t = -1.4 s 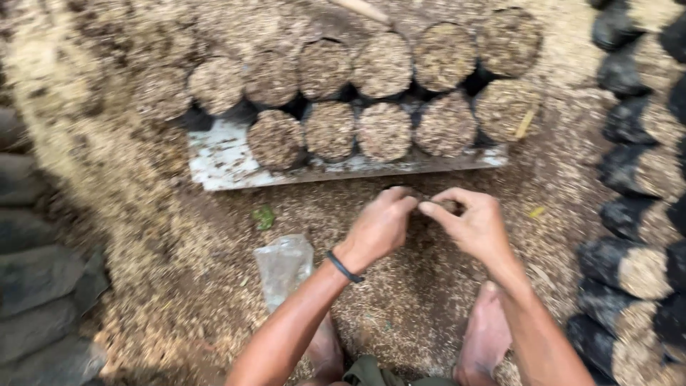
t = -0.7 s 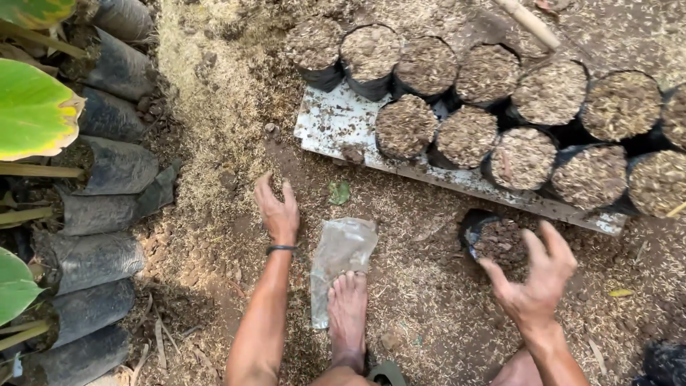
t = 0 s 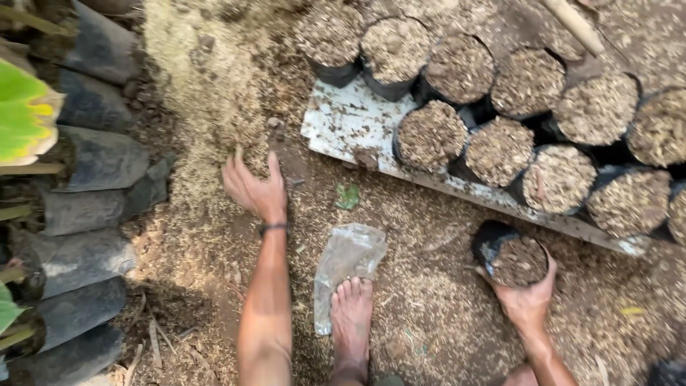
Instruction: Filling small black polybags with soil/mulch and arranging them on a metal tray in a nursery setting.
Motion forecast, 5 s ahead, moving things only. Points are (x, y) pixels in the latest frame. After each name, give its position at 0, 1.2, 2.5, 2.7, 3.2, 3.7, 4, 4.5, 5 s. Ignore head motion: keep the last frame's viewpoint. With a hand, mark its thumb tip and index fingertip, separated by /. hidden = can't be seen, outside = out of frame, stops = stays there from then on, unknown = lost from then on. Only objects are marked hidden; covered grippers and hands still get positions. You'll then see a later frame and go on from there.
left hand: (270, 156)/(238, 150) (547, 245)/(539, 277) (511, 244)/(500, 223) (494, 261)/(494, 233) (496, 265)/(512, 232) (357, 201)/(354, 190) (308, 154)/(284, 115) (302, 97)/(304, 63) (290, 129)/(285, 137)
right hand: (483, 275)/(540, 245) (619, 280)/(557, 231) (609, 268)/(604, 251) (597, 260)/(595, 239) (557, 268)/(562, 247) (475, 295)/(459, 266) (431, 290)/(423, 266) (423, 278)/(418, 263) (421, 275)/(415, 259)

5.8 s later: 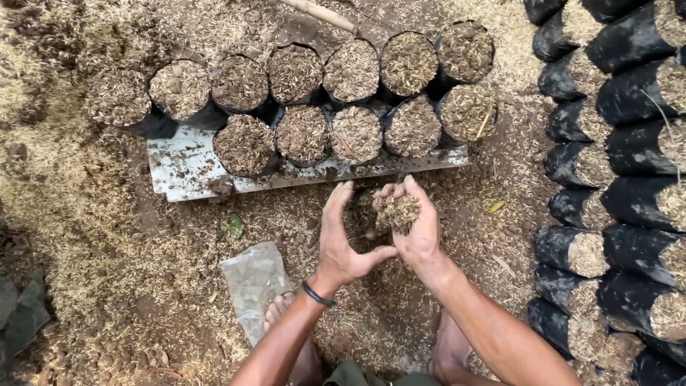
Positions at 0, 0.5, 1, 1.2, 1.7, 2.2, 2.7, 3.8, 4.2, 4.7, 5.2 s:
black polybag filled with soil and husks: (370, 214) (372, 212) (395, 196) (395, 196) (395, 196) (381, 205) (381, 208) (342, 226) (167, 163) (206, 153) (221, 144)
left hand: (401, 255)/(352, 190) (397, 244)/(360, 182) (406, 207)/(394, 208) (412, 226)/(414, 206) (345, 218)/(344, 198) (350, 217)/(335, 218) (373, 206)/(356, 230) (358, 250)/(329, 204) (199, 172)/(124, 155) (234, 167)/(173, 152) (305, 220)/(305, 215)
right hand: (408, 180)/(395, 200) (384, 216)/(375, 209) (436, 179)/(434, 170) (429, 179)/(429, 172) (366, 233)/(377, 182) (401, 209)/(407, 214) (397, 211)/(413, 228) (408, 214)/(409, 216) (381, 227)/(383, 224) (377, 223)/(381, 227) (507, 192)/(521, 186)

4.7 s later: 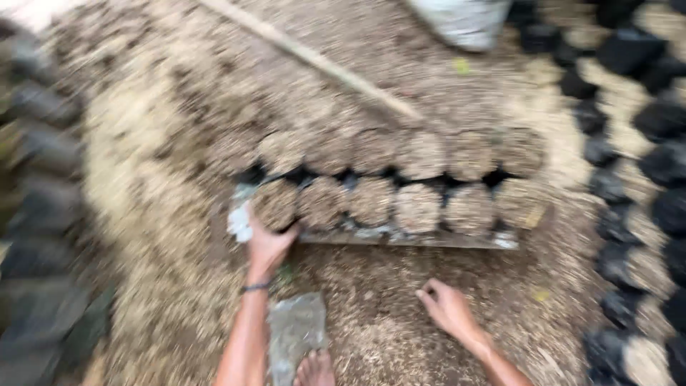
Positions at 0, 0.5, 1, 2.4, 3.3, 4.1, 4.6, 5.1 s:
black polybag filled with soil and husks: hidden outside outside (217, 206) (225, 204) stops
left hand: (302, 222)/(253, 201) (351, 280)/(352, 274) (472, 331)/(475, 323) (247, 216)/(195, 202) (253, 186)/(214, 165) (167, 178)/(207, 167) (201, 167)/(214, 176) (428, 332)/(430, 318)
right hand: (419, 294)/(421, 299) (556, 286)/(570, 282) outside (376, 315)/(380, 278) (400, 300)/(403, 279) (499, 288)/(497, 284) (545, 252)/(540, 261) (545, 182)/(540, 190)

